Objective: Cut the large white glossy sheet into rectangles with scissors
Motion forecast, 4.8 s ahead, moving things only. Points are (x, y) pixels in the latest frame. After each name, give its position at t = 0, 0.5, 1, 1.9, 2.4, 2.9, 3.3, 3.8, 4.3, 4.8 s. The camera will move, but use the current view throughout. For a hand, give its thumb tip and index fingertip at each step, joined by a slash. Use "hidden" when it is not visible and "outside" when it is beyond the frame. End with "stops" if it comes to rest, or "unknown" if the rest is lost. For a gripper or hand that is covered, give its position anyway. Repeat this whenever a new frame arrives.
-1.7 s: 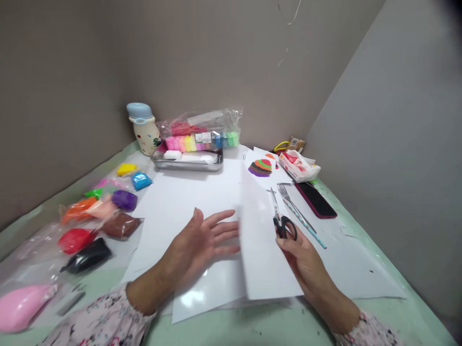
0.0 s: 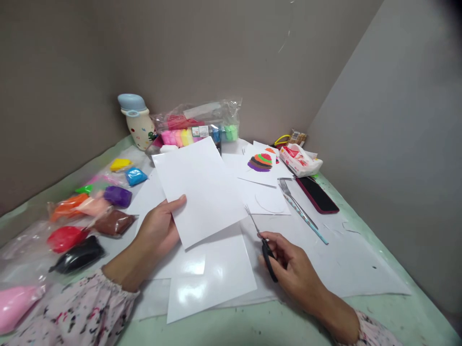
white glossy paper sheet: (200, 189) (201, 191) (202, 192) (203, 193) (203, 193) (203, 193) (207, 195) (207, 194) (207, 194) (212, 197)
left hand: (189, 200)/(191, 185) (192, 201)/(191, 184) (193, 202)/(192, 186) (194, 202)/(191, 184) (195, 203)/(193, 185) (193, 202)/(193, 186) (196, 204)/(196, 191) (196, 203)/(196, 189) (197, 204)/(197, 189) (201, 207)/(202, 193)

